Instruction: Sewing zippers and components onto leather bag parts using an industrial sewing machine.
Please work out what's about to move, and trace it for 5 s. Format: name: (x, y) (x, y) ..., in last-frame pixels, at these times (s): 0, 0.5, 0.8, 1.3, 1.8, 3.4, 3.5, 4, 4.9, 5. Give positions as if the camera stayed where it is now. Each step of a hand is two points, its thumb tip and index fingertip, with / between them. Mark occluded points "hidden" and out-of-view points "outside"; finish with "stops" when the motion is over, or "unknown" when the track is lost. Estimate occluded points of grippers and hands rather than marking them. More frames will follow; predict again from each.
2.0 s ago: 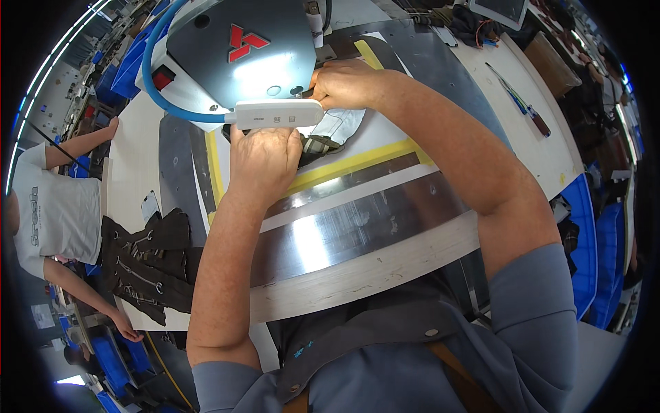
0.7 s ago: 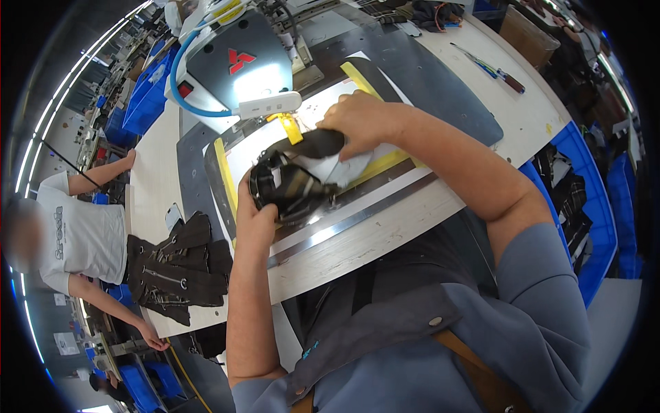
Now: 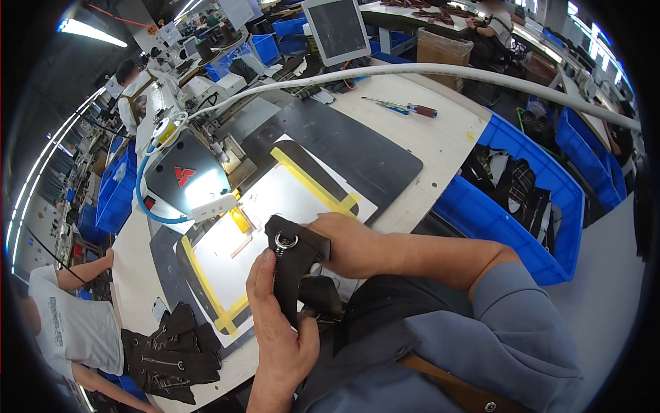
dark zipper panel with plaid lining: (297, 263) (483, 154) (519, 137) hidden hidden hidden hidden hidden hidden hidden
dark zipper panel with plaid lining: (165, 366) (165, 366) (165, 366) (165, 366) (159, 363) (218, 285) (222, 283) (211, 283) (203, 270) (203, 269)
left hand: (291, 320)/(267, 260) (318, 315)/(288, 268) (276, 310)/(250, 279) (220, 322)/(204, 304) (180, 339)/(166, 325) (170, 316)/(166, 283) (199, 309)/(192, 275) (240, 248)/(236, 255) (232, 223)/(222, 220) (232, 223)/(222, 219)
right hand: (320, 255)/(291, 227) (496, 110)/(481, 87) (523, 143)/(509, 129) (450, 193)/(440, 183) (313, 266)/(298, 274) (279, 243)/(289, 244) (273, 253)/(284, 250) (258, 210)/(262, 203) (264, 227)/(254, 217) (264, 227)/(253, 216)

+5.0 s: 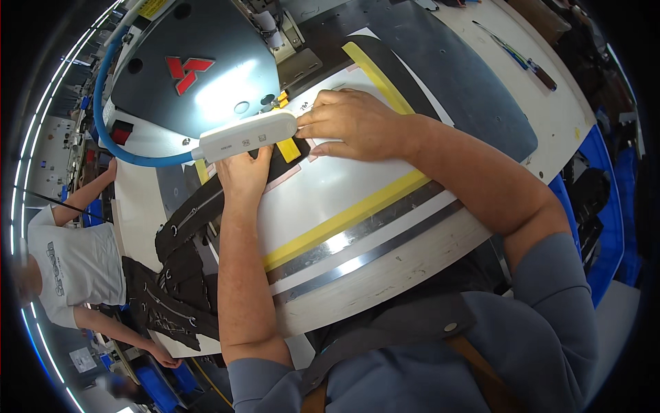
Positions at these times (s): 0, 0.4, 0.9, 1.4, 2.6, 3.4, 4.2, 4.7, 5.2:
dark zipper panel with plaid lining: (220, 196) (220, 191) (223, 190) (223, 192) (222, 189) (200, 213) stops
bundle of dark leather pieces: hidden hidden hidden hidden hidden (225, 327) (217, 318) (249, 320) (261, 379)
left hand: (267, 135)/(253, 128) (268, 138)/(252, 128) (282, 162)/(282, 151) (281, 164)/(278, 146) (282, 150)/(274, 140) (245, 333)/(242, 332) (212, 285)/(201, 286) (221, 302)/(211, 300) (220, 382)/(238, 394)
right hand: (316, 153)/(301, 133) (314, 155)/(307, 138) (318, 146)/(306, 137) (319, 147)/(311, 138) (317, 141)/(318, 132) (335, 108)/(338, 104) (370, 213)/(363, 209) (367, 231)/(358, 229) (362, 252)/(358, 252)

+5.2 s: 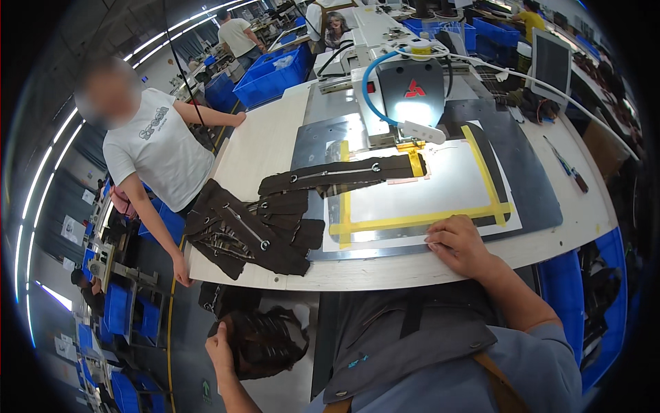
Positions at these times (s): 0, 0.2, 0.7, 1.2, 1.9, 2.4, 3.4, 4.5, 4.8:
bundle of dark leather pieces: (263, 343) (253, 363) (312, 323) (549, 207) (548, 151) (546, 149) (552, 145) stops
long brown fabric tie strip: (242, 336) (221, 357) (212, 251) (560, 158) (515, 146) (529, 174) (531, 266) (523, 269) (523, 269)
brown fabric tie strip: hidden hidden (321, 351) (540, 227) (546, 151) (545, 150) (543, 150) (567, 130) (580, 125)
left hand: (221, 323)/(225, 345) (199, 347)/(202, 371) (213, 304)/(199, 279) (581, 181)/(562, 176) (563, 104)/(552, 96) (564, 137)/(560, 127) (520, 282)/(538, 252) (548, 137)/(549, 119) (548, 137)/(550, 116)
right hand: (434, 246)/(433, 243) (432, 255)/(429, 249) (421, 349)/(393, 318) (543, 250)/(515, 225) (555, 175)/(526, 159) (540, 180)/(525, 199) (587, 209)/(589, 229) (591, 110)/(587, 123) (617, 126)/(609, 135)

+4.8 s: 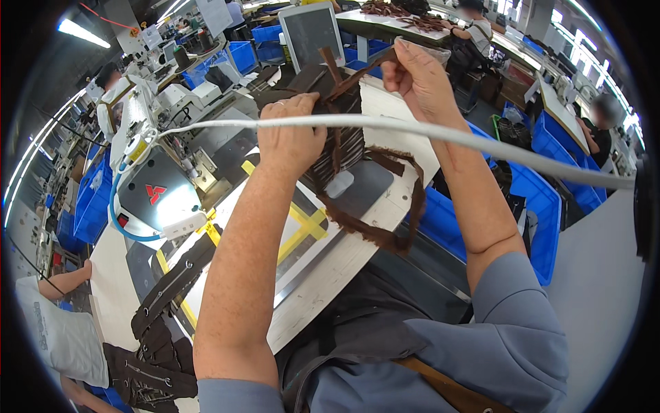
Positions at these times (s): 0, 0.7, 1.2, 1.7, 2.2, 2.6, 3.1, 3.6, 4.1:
bundle of dark leather pieces: (328, 124) (328, 124) (328, 124) (328, 124) (322, 120) (322, 119) (324, 115) (336, 107) (368, 95)
brown fabric tie strip: (351, 81) (327, 108) (398, 165) (365, 204) (368, 194) (370, 186) stops
left hand: (321, 120)/(314, 96) (324, 108)/(307, 99) (252, 83)/(241, 98) (284, 153)/(262, 163) (301, 140)/(296, 147) (268, 132)/(287, 130) (280, 134)/(276, 133) (291, 127)/(283, 123) (335, 107)/(320, 107)
right hand: (401, 45)/(393, 64) (340, 137)/(340, 138) (398, 125)/(389, 138) (353, 192)/(365, 165) (347, 181)/(361, 154) (397, 91)/(368, 93) (364, 95)/(341, 104) (364, 101)/(349, 109) (397, 89)/(383, 99)

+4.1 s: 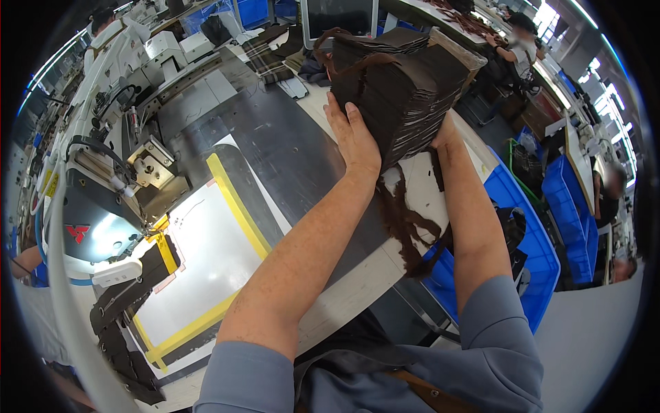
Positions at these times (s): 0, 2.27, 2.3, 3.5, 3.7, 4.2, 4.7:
bundle of dark leather pieces: (397, 98) (405, 112) (406, 112) (398, 137) stops
stack of dark leather pieces: hidden hidden hidden (451, 160) (455, 171) (323, 258) (297, 244)
left hand: (347, 102)/(326, 94) (411, 63)/(382, 86) (417, 63)/(386, 83) (453, 223)/(392, 135) (439, 239)/(392, 145) (254, 241)/(256, 197) (264, 271)/(240, 209)
right hand: (430, 93)/(408, 99) (451, 68)/(443, 73) (452, 68)/(443, 73) (481, 183)/(448, 154) (474, 190)/(448, 169) (335, 297)/(303, 222) (298, 259)/(269, 206)

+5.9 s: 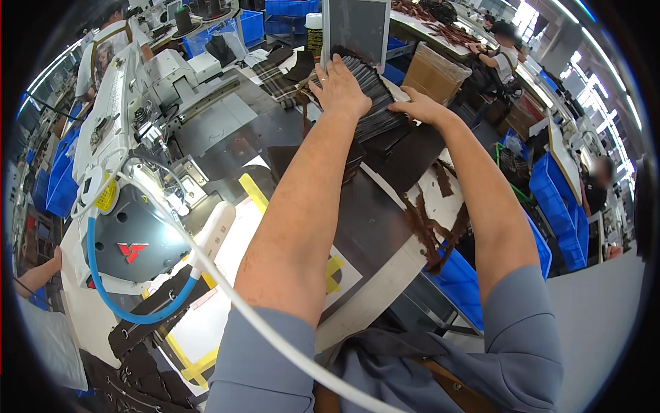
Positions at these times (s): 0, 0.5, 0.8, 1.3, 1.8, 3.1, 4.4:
tall stack of dark leather pieces: (369, 98) (373, 109) (370, 109) (371, 114) (371, 93) (373, 121) hidden
small stack of dark leather pieces: hidden hidden hidden hidden hidden (378, 96) (434, 117)
left hand: (364, 97)/(332, 54) (362, 105)/(361, 74) (357, 118)/(345, 82) (364, 135)/(340, 84) (394, 86)/(406, 56) (345, 80)/(339, 74) (420, 114)/(372, 52)
right hand: (386, 111)/(400, 93) (391, 127)/(392, 106) (380, 103)/(386, 104) (376, 76)/(373, 85) (399, 75)/(383, 77) (387, 88)/(394, 88) (460, 99)/(451, 57)

